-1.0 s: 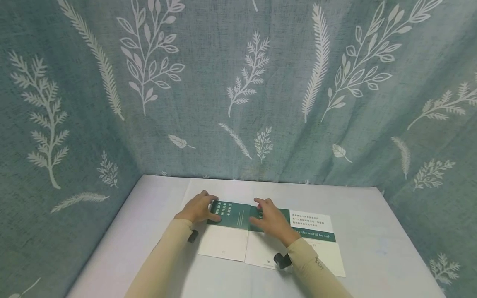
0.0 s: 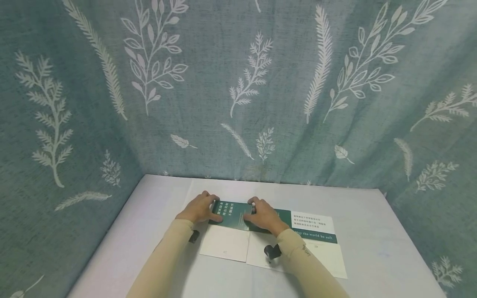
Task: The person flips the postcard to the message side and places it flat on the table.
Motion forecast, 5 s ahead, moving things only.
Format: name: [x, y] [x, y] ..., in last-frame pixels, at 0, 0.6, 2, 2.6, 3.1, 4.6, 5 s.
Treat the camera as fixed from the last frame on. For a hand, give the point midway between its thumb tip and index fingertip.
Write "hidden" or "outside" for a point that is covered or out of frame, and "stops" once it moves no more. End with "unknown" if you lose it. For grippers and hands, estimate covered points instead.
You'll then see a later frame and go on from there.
green postcard with white text and fine print: [230, 214] [230, 212] [262, 216] [274, 229] [275, 231] [274, 227] [272, 227]
left hand: [215, 209] [214, 206] [237, 210] [248, 220] [250, 222] [247, 224] [243, 221]
right hand: [240, 208] [242, 204] [277, 211] [289, 224] [290, 227] [290, 227] [285, 228]

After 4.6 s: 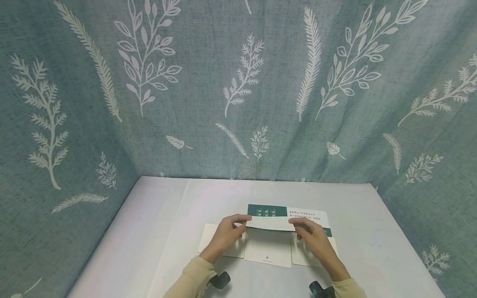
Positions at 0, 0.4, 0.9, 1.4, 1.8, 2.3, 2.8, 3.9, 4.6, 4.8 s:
green postcard with white text and fine print: [270, 223] [267, 223] [268, 224] [265, 224] [251, 215] [230, 210] [228, 211] stops
left hand: [243, 221] [240, 218] [243, 218] [240, 218] [226, 210] [208, 207] [207, 208] [212, 205] [244, 210] [247, 211]
right hand: [286, 223] [280, 223] [279, 225] [276, 225] [261, 217] [240, 211] [238, 213] [247, 208] [272, 210] [272, 212]

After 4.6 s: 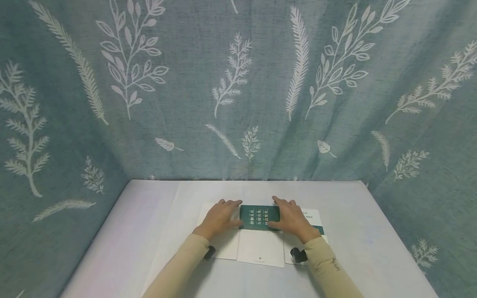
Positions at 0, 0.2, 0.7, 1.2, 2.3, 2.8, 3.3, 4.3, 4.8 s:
green postcard with three lines of white text: [260, 218] [260, 218] [260, 214] [261, 214] [257, 204] [261, 211] [263, 222] [264, 231] [265, 230]
left hand: [236, 211] [240, 211] [240, 208] [233, 203] [231, 198] [235, 204] [236, 215] [237, 224] [237, 225]
right hand: [264, 210] [264, 212] [264, 211] [264, 213] [272, 197] [276, 207] [278, 220] [279, 228] [279, 229]

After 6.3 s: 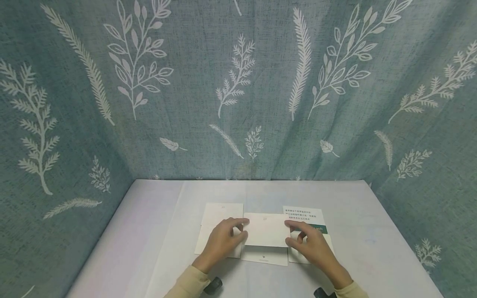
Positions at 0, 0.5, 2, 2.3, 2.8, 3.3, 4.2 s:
green postcard with three lines of white text: [267, 230] [267, 220] [264, 216] stops
left hand: [241, 225] [242, 216] [242, 211] [242, 212] [242, 211] [251, 210] [281, 210]
right hand: [279, 231] [280, 221] [274, 216] [275, 217] [278, 214] [297, 210] [314, 216]

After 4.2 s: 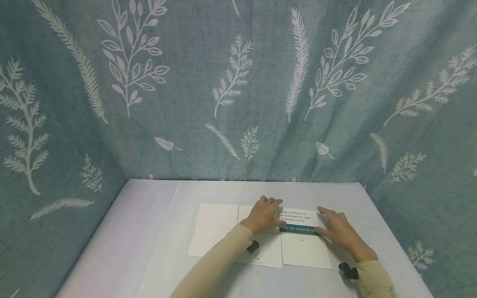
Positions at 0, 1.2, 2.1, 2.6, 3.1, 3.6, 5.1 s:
white postcard with green stripe: [300, 221] [301, 221] [302, 219] [298, 201] [280, 197] [263, 202] [257, 222]
left hand: [277, 212] [280, 215] [280, 207] [273, 188] [253, 185] [236, 194] [230, 218]
right hand: [310, 218] [307, 215] [310, 214] [308, 197] [295, 193] [280, 202] [270, 219]

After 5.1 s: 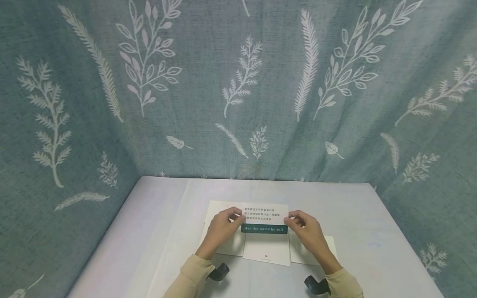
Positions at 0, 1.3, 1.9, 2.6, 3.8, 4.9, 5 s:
white postcard with green stripe: [265, 219] [266, 225] [265, 223] [264, 223] [277, 219] [305, 213] [307, 213]
left hand: [238, 215] [239, 217] [238, 218] [238, 219] [252, 214] [281, 209] [282, 209]
right hand: [278, 217] [279, 219] [278, 218] [277, 223] [290, 222] [317, 217] [317, 216]

